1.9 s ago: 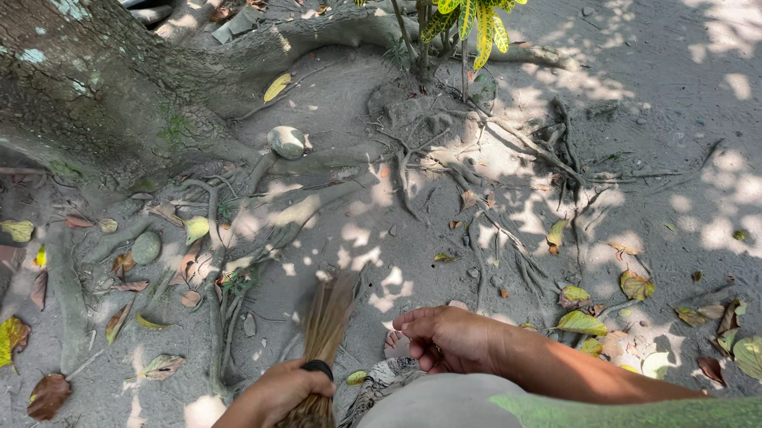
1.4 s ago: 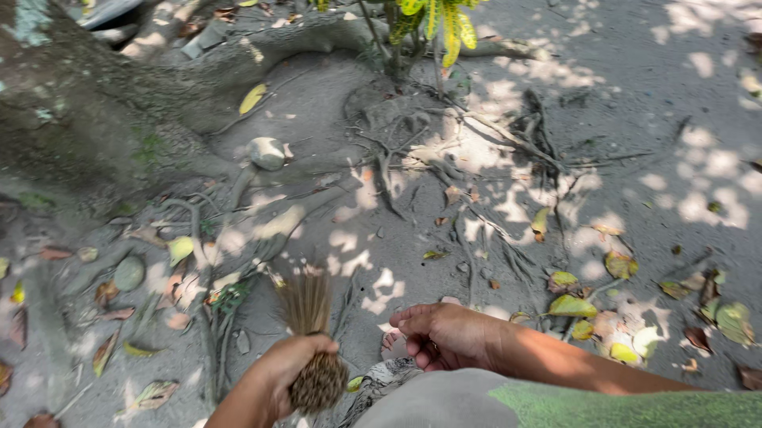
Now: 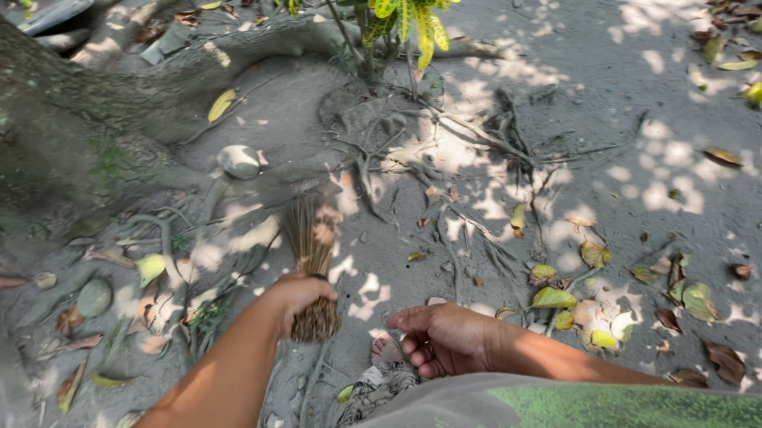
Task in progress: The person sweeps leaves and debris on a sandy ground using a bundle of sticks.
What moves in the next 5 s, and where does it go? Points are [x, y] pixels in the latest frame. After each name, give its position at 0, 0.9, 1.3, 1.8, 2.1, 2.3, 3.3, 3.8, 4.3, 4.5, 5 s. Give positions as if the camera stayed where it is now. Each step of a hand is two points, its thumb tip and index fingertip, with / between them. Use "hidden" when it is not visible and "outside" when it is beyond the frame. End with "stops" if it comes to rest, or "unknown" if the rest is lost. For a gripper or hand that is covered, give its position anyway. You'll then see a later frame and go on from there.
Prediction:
stick broom with black band: [313, 271] [419, 269] [464, 234] [519, 178] [617, 203] [595, 177] [586, 111] [583, 128] [574, 149] [606, 213] [562, 254]
left hand: [335, 297]/[330, 294] [413, 280]/[420, 289] [446, 231]/[432, 233] [487, 173]/[466, 171] [534, 178]/[512, 188] [585, 169]/[564, 174] [558, 88]/[533, 112] [588, 118]/[561, 142] [576, 114]/[550, 132] [589, 121]/[557, 142] [602, 157]/[574, 174]
right hand: [401, 323]/[389, 326] [425, 270]/[393, 308] [481, 227]/[461, 241] [547, 180]/[523, 190] [605, 197]/[587, 202] [601, 186]/[579, 189] [597, 126]/[574, 121] [587, 146]/[565, 133] [581, 163]/[552, 160] [614, 214]/[586, 226] [573, 259]/[542, 273]

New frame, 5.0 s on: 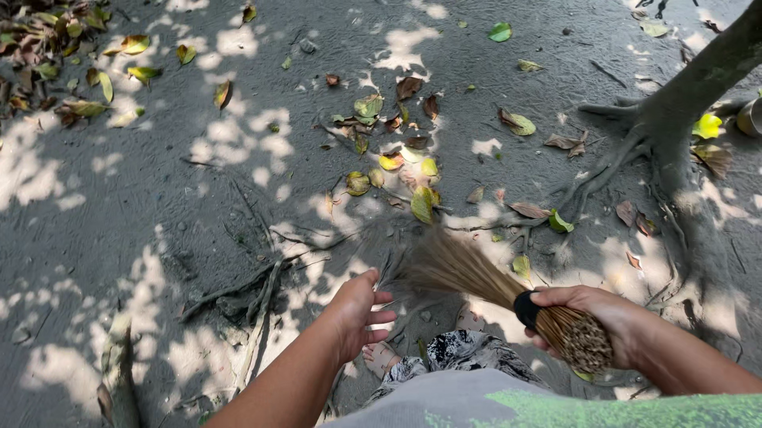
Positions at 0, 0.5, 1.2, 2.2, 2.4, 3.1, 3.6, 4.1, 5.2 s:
stick broom with black band: [506, 295] [654, 314] [679, 401] [588, 238] [592, 285] [591, 232] [555, 256] [540, 197] [673, 200]
curled green leaf: [560, 222] [560, 222] [560, 222] [584, 82] [586, 63] [576, 114] stops
left hand: [373, 274]/[382, 286] [479, 244]/[473, 258] [556, 239]/[542, 255] [497, 157]/[493, 179] [497, 151]/[494, 171] [489, 157]/[486, 175] [523, 171]/[521, 189] [520, 165]/[517, 181] [640, 87]/[615, 114]
right hand: [532, 297]/[525, 305] [639, 362]/[644, 366] [647, 427]/[639, 421] [570, 297]/[583, 302] [562, 326]/[560, 339] [582, 242]/[570, 262] [556, 243]/[542, 257] [521, 202]/[507, 216] [655, 201]/[649, 210]

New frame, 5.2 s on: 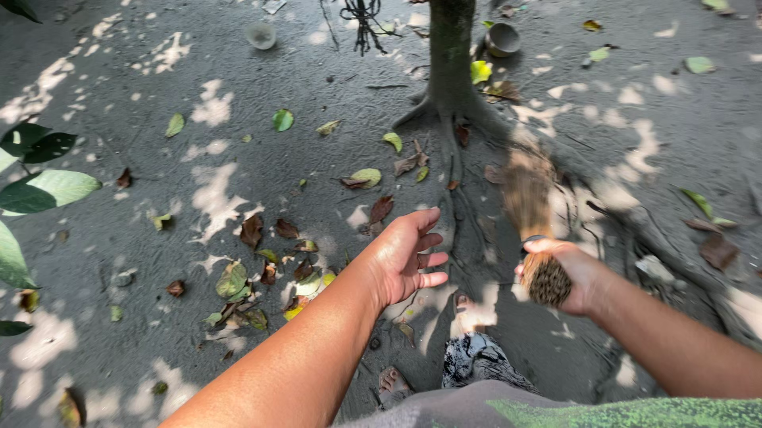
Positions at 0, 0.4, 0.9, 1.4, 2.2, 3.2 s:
stick broom with black band: [536, 232] [557, 203] [558, 158] [586, 205] [640, 232] [566, 222]
left hand: [435, 213]/[434, 218] [493, 170]/[488, 184] [492, 157]/[483, 179] [505, 159]/[496, 180] [537, 174]/[526, 194] [513, 204]/[508, 219]
right hand: [525, 245]/[527, 250] [601, 226]/[591, 222] [579, 171]/[581, 180] [649, 234]/[638, 220] [739, 278]/[716, 254] [646, 269]/[635, 242]

